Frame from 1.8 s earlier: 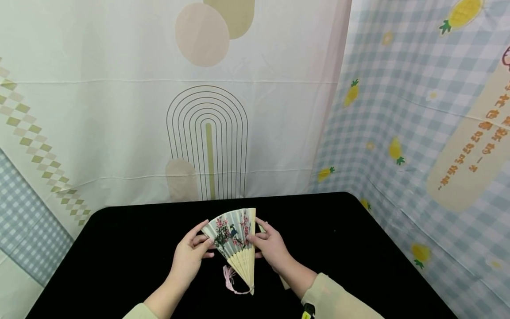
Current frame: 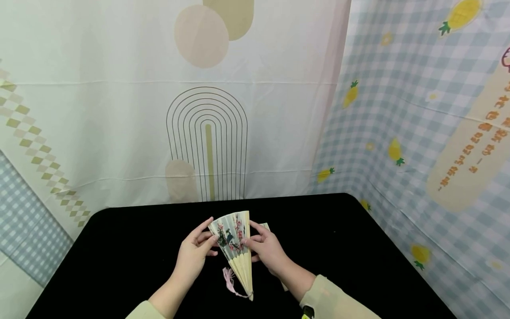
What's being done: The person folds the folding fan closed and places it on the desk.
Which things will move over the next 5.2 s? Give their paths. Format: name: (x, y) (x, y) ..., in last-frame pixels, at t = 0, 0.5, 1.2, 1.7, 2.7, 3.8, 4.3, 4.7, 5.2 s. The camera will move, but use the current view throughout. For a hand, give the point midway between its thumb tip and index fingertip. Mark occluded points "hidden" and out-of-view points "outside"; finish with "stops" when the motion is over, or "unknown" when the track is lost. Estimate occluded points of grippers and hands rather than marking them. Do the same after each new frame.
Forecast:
floral folding fan with pink tassel: (236, 246) (235, 249) (235, 250) (235, 252) (235, 253) (237, 260) stops
left hand: (217, 226) (218, 225) (221, 225) (223, 226) stops
right hand: (247, 229) (245, 230) (243, 232) (241, 233) (240, 235) (236, 239) stops

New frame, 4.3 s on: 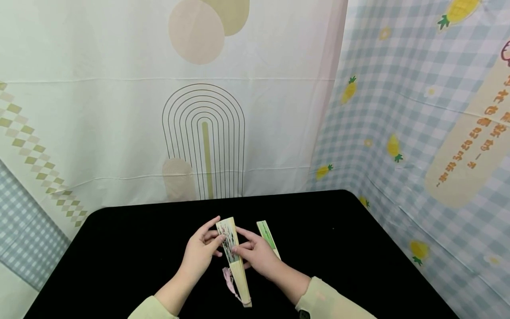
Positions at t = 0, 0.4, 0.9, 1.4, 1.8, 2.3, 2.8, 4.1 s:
floral folding fan with pink tassel: (235, 259) (235, 259) (236, 260) (236, 261) (234, 256) (229, 250) (226, 245) (226, 246)
left hand: (225, 226) (224, 225) (225, 225) (226, 226) (222, 221) (214, 217) (209, 213) (210, 215)
right hand: (234, 236) (234, 235) (234, 236) (233, 237) (233, 239) (234, 246) (237, 254) (238, 258)

